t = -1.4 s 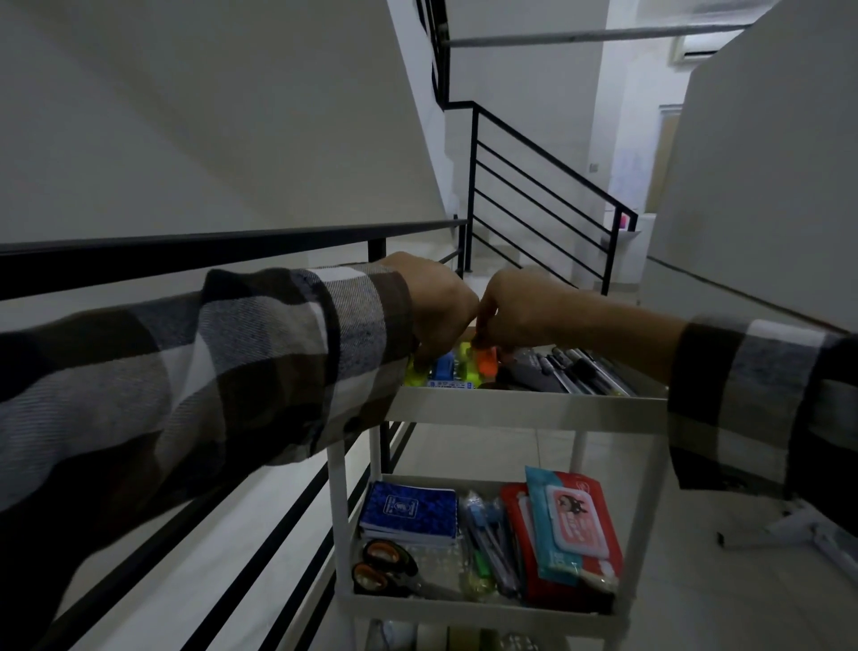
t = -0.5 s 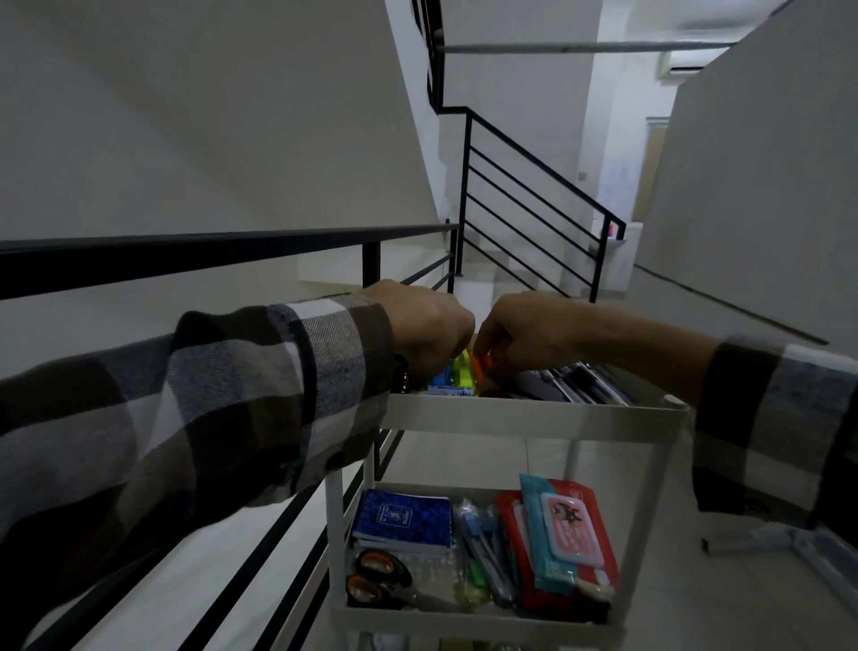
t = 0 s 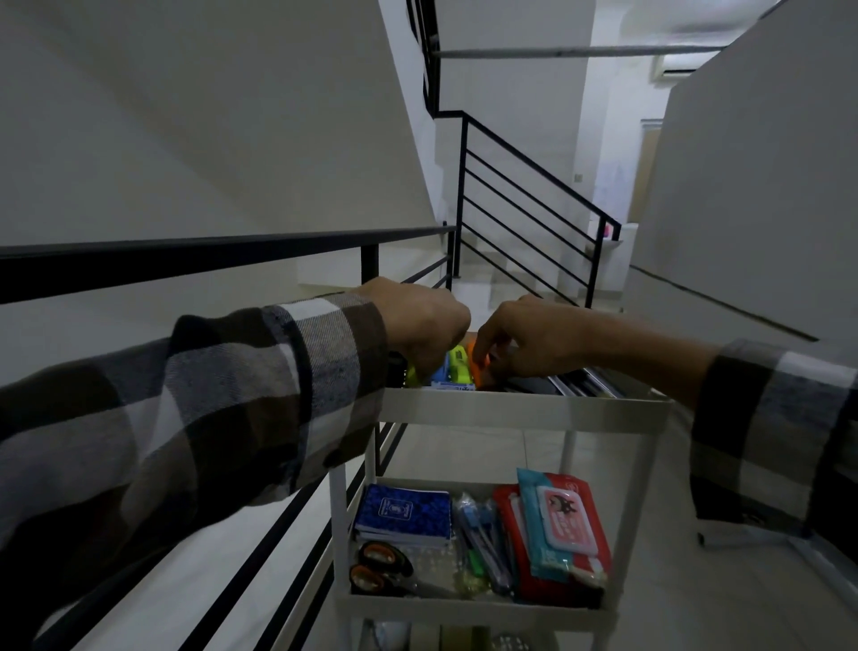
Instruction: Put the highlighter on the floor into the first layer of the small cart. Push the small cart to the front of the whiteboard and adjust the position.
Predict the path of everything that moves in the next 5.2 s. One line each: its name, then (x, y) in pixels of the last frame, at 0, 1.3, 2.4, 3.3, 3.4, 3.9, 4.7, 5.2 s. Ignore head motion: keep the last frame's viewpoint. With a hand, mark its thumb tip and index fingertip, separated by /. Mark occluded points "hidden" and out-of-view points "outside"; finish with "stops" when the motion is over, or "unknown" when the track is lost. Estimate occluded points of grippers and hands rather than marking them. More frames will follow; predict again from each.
white tiered cart: (489, 497) (489, 497) (482, 542) (484, 442) (485, 434) (473, 459) (472, 438) (471, 438)
left hand: (432, 370)/(450, 337) (431, 303)/(432, 303) (395, 344)/(379, 365) (436, 317)/(376, 313) (437, 302)/(374, 311) (339, 333)/(356, 379) (377, 343)/(357, 319) (392, 353)/(369, 319)
right hand: (482, 368)/(472, 358) (501, 328)/(488, 317) (595, 358)/(594, 384) (605, 354)/(612, 349) (603, 351)/(611, 347) (625, 366)/(608, 403) (581, 334)/(605, 346) (580, 343)/(602, 328)

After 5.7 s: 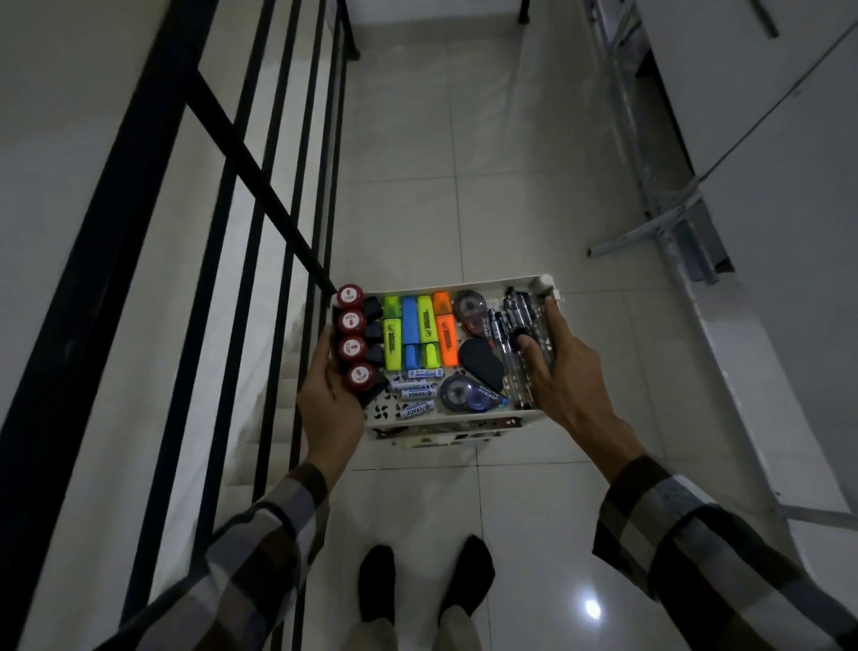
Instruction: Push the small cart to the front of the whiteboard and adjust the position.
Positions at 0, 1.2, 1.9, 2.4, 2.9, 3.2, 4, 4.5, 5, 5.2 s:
white tiered cart: (445, 362) (646, 363) (698, 350) (721, 344) (791, 361) (857, 379) outside outside outside outside
left hand: (346, 362)/(330, 326) (611, 249)/(626, 230) (714, 223)/(734, 208) (727, 213)/(751, 202) (789, 246)/(820, 227) outside outside outside outside outside
right hand: (525, 334)/(550, 289) (763, 392)/(818, 385) (800, 386)/outside (856, 368)/outside outside outside outside outside outside outside

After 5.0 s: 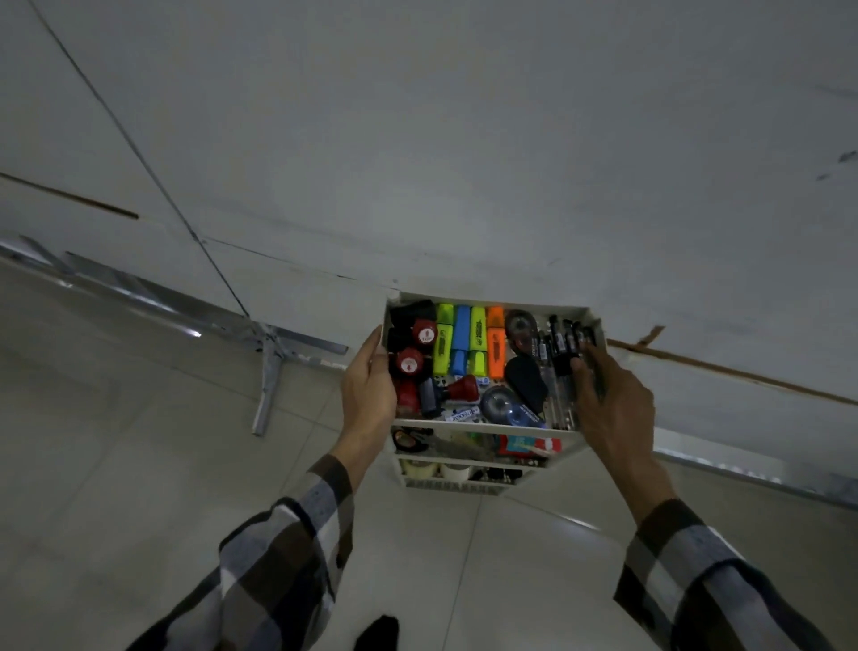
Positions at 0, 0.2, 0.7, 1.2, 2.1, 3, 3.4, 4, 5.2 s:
red-handled stamp: (424, 333) (424, 333) (424, 333) (407, 291) stops
red-handled stamp: (410, 364) (410, 364) (406, 365) (400, 316) stops
red-handled stamp: (406, 397) (406, 397) (406, 397) (406, 397) (406, 384) (405, 341) stops
red-handled stamp: (456, 391) (456, 391) (456, 391) (456, 391) (457, 377) (416, 367) (409, 367) (401, 355) (401, 355)
left hand: (378, 342)/(390, 322) (377, 343)/(383, 324) (410, 370)/(410, 343) (407, 319)/(402, 307) (415, 399)/(414, 350) (404, 342)/(399, 326) (370, 360)/(363, 331) (407, 457)/(377, 423) (389, 422)/(391, 415)
right hand: (580, 355)/(584, 349) (554, 363)/(579, 334) (424, 337)/(414, 314) (414, 295)/(415, 269) (444, 375)/(448, 369) (395, 370)/(416, 344) (383, 378)/(414, 344) (518, 486)/(569, 463) (521, 469)/(511, 456)

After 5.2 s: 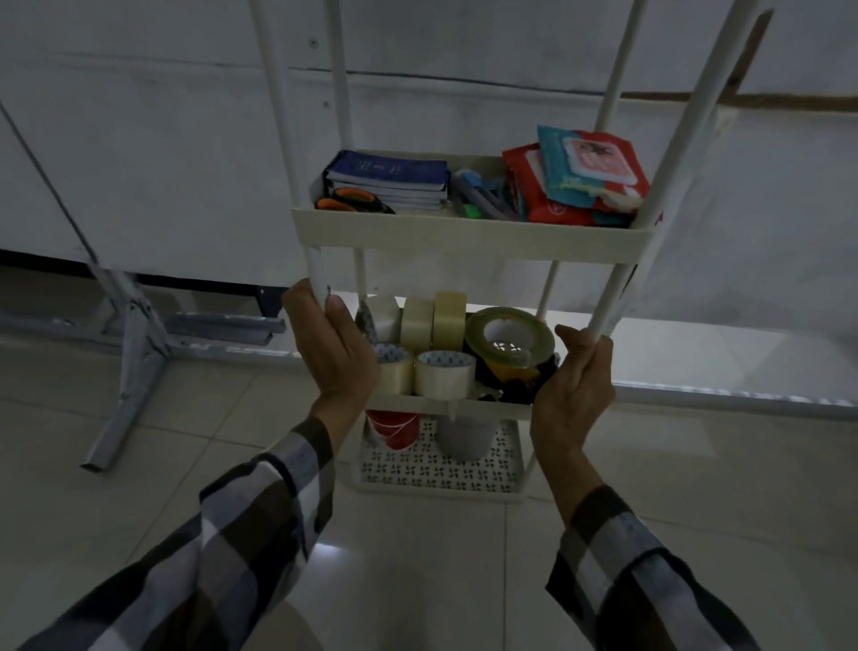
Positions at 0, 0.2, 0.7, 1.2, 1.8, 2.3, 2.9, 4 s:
white tiered cart: (463, 255) (462, 250) (455, 250) (459, 240) (459, 240) (459, 240) (459, 240) (469, 218)
left hand: (324, 296)/(328, 293) (323, 287)/(328, 282) (320, 302)/(326, 293) (383, 427)/(332, 395) (395, 435)/(333, 398) (362, 382)/(309, 320) (365, 224)/(268, 117) outside
right hand: (597, 338)/(567, 335) (590, 332)/(558, 335) (569, 357)/(552, 350) (489, 459)/(539, 438) (484, 466)/(538, 443) (533, 385)/(589, 348) (602, 224)/(703, 139) outside

